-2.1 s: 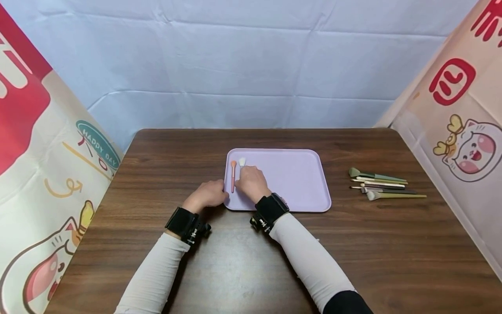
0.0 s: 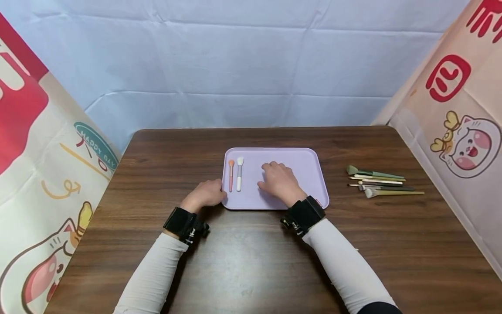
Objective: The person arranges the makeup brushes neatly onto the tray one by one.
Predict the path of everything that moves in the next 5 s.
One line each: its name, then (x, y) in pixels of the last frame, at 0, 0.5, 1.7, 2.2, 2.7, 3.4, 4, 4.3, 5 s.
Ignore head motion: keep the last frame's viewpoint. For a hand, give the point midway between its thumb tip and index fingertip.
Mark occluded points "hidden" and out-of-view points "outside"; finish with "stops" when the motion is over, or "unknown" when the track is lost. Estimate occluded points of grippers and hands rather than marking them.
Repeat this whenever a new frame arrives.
right hand: (267, 174) (288, 174) (340, 175) (360, 179) (384, 187) (402, 193) stops

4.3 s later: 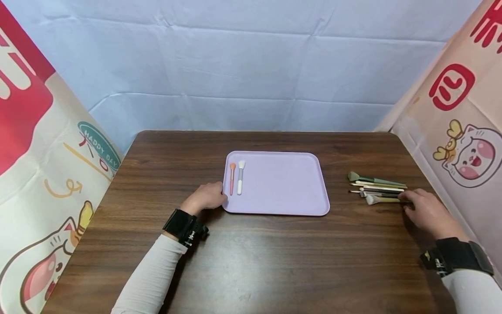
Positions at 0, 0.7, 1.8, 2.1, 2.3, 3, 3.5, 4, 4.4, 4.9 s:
olive green makeup brush: (394, 200) (392, 201) (370, 194) (359, 189) (352, 186) (333, 182) (320, 179) (309, 176) (300, 175) (287, 176)
right hand: (408, 203) (406, 203) (385, 195) (375, 191) (367, 189) (347, 183) (334, 180) (323, 177) (313, 178) (299, 180)

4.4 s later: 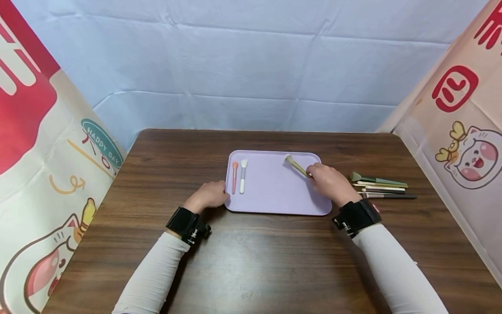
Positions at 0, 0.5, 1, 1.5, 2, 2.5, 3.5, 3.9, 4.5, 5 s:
olive green makeup brush: (306, 174) (293, 175) (279, 174) (266, 174) (258, 173) (254, 170) (252, 168) (251, 169) (252, 177) (252, 177)
right hand: (316, 177) (301, 180) (288, 179) (275, 181) (267, 180) (263, 179) (258, 182) (258, 182) (263, 178) (270, 174)

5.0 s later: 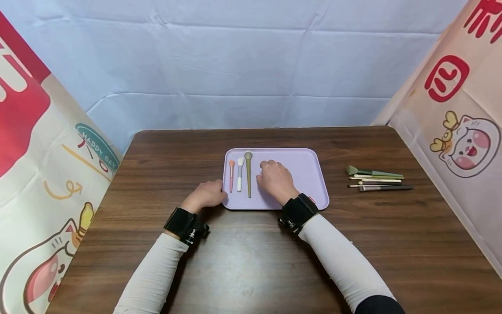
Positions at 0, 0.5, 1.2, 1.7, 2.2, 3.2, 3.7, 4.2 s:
right hand: (267, 172) (277, 173) (297, 174) (309, 173) (322, 174) (356, 181) (373, 185) (389, 190)

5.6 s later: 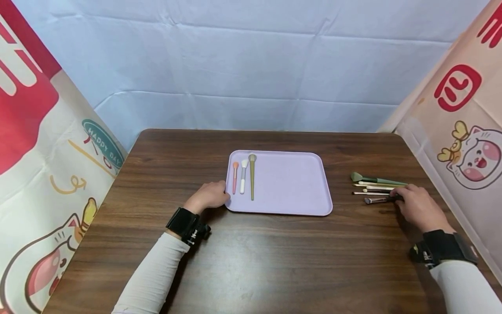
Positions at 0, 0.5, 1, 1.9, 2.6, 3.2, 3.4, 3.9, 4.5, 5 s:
black and silver makeup brush: (391, 199) (389, 196) (387, 194) (362, 186) (341, 180) (325, 174) (321, 174) (310, 174) (294, 173) (283, 173)
right hand: (401, 198) (402, 198) (399, 197) (375, 189) (353, 181) (337, 177) (332, 177) (319, 178) (304, 176) (291, 177)

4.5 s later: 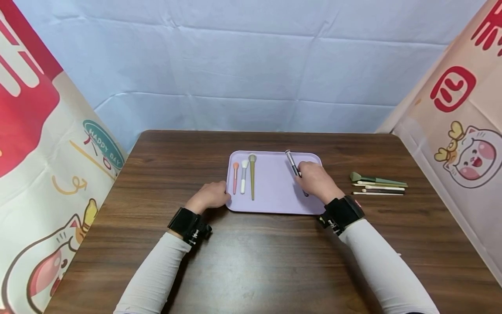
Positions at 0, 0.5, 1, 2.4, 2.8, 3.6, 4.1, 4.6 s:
black and silver makeup brush: (296, 173) (285, 172) (274, 173) (262, 173) stops
right hand: (304, 177) (291, 177) (281, 177) (269, 180) stops

